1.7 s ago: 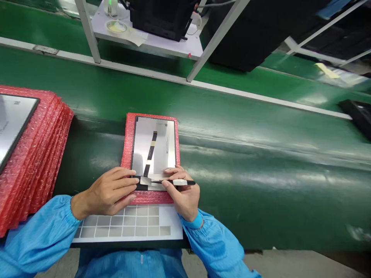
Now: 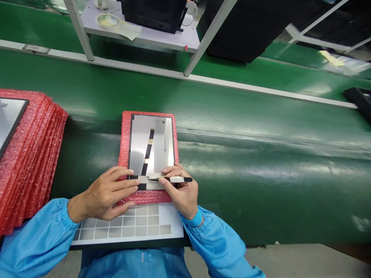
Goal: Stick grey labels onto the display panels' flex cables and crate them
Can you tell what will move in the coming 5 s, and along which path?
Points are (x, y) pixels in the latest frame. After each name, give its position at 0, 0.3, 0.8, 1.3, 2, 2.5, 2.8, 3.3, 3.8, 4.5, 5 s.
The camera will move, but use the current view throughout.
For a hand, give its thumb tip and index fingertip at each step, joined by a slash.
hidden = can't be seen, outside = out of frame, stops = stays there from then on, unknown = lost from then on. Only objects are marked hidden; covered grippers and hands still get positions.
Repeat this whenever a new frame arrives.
black tweezers with white grip: (173, 179) (172, 179) (171, 179) (174, 177) (178, 175) (178, 175) (177, 175) (177, 175) (177, 175) (176, 173) (197, 166)
left hand: (131, 199)/(139, 188) (130, 197)/(139, 188) (131, 198)/(139, 188) (131, 208)/(145, 190) (136, 216)/(150, 188) (128, 213)/(145, 189) (129, 199)/(141, 185) (129, 209)/(145, 184) (129, 212)/(148, 188) (135, 216)/(152, 190) (120, 161)/(118, 161)

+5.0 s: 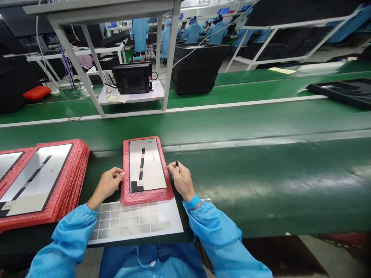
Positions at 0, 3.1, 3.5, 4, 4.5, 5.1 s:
black tweezers with white grip: (177, 166) (176, 167) (176, 167) hidden hidden (218, 208)
display panel on red bubble wrap: (146, 164) (42, 173) (44, 173) (47, 170) stops
grey label: (140, 183) (10, 199) (13, 199) (2, 201) (2, 201) hidden
left hand: (125, 172)/(124, 175) (19, 178)/(13, 181) (3, 185)/(9, 184) (7, 223)/outside (118, 224)/(126, 218) (151, 231)/(159, 226)

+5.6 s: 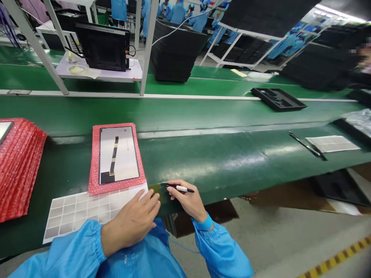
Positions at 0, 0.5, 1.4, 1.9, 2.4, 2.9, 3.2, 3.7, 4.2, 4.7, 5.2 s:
black tweezers with white grip: (179, 188) (177, 185) (176, 186) (176, 186) (181, 186) (149, 170) (136, 167) (132, 168) stops
small yellow tape piece: (158, 187) (158, 187) (158, 187) (158, 187) (162, 186) (126, 176) (116, 174) stops
left hand: (157, 224)/(160, 203) (161, 224)/(167, 205) (159, 219)/(167, 206) (159, 219)/(167, 206) (159, 219)/(167, 205) (128, 210)/(133, 207) (101, 185)/(106, 180) (100, 185)/(105, 181) (101, 184)/(104, 181) (101, 188)/(107, 180) (103, 194)/(112, 178)
right hand: (168, 187)/(168, 184) (167, 184)/(166, 182) (167, 185)/(165, 184) (167, 185)/(165, 184) (169, 185)/(169, 184) (137, 170)/(142, 170) (125, 168)/(130, 168) (122, 168)/(126, 169) stops

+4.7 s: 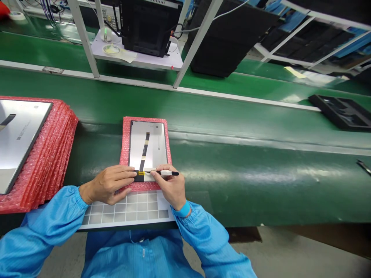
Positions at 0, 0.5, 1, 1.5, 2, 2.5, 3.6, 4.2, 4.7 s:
black tweezers with white grip: (163, 173) (163, 173) (164, 174) (168, 172) (168, 172) (178, 174) (189, 214) (191, 215) (192, 218)
left hand: (130, 188)/(137, 181) (130, 194)/(141, 180) (133, 201)/(145, 179) (132, 202)/(145, 181) (129, 191)/(139, 179) (129, 191)/(138, 185) (154, 246)/(169, 221) (153, 246)/(169, 221) (150, 242)/(170, 222)
right hand: (153, 171)/(156, 172) (153, 171)/(156, 172) (155, 171)/(156, 171) (158, 169)/(158, 170) (158, 169)/(159, 170) (167, 171)/(167, 170) (178, 213)/(177, 211) (179, 213)/(178, 213) (179, 216)/(178, 215)

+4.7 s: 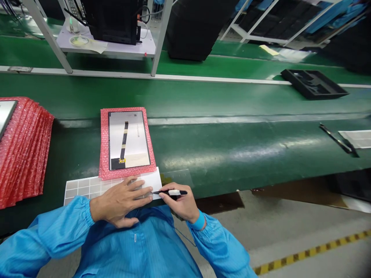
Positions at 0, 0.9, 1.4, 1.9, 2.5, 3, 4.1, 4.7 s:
black tweezers with white grip: (172, 192) (160, 159) (144, 153) (144, 152) (144, 152) (144, 152) (144, 153) (150, 150)
grey label: (149, 195) (136, 166) (123, 162) stops
left hand: (136, 220)/(153, 199) (128, 194)/(131, 190) (113, 168)/(116, 166) (114, 168)/(116, 165) (116, 173)/(119, 165) (116, 173)/(120, 166) (114, 178)/(121, 164) (118, 187)/(128, 163)
right hand: (160, 192)/(160, 192) (149, 161)/(154, 158) (134, 154)/(139, 155) (135, 154)/(140, 154) (135, 154)/(140, 154) (135, 154)/(139, 153) (135, 155)/(138, 153) (140, 149)/(143, 151)

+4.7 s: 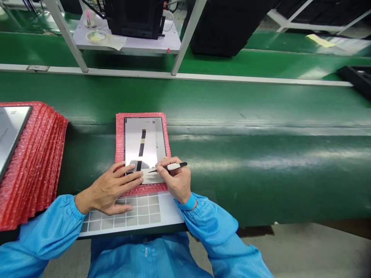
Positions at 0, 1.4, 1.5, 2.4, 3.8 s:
black tweezers with white grip: (170, 167) (169, 167) (168, 167) (167, 166) (182, 156)
left hand: (131, 206)/(143, 179) (126, 194)/(137, 179) (127, 197)/(139, 178) (123, 197)/(138, 183) (121, 151)/(114, 158)
right hand: (158, 166)/(161, 167) (158, 166)/(161, 167) (157, 166)/(160, 167) (157, 166)/(160, 166) (173, 156)/(171, 158)

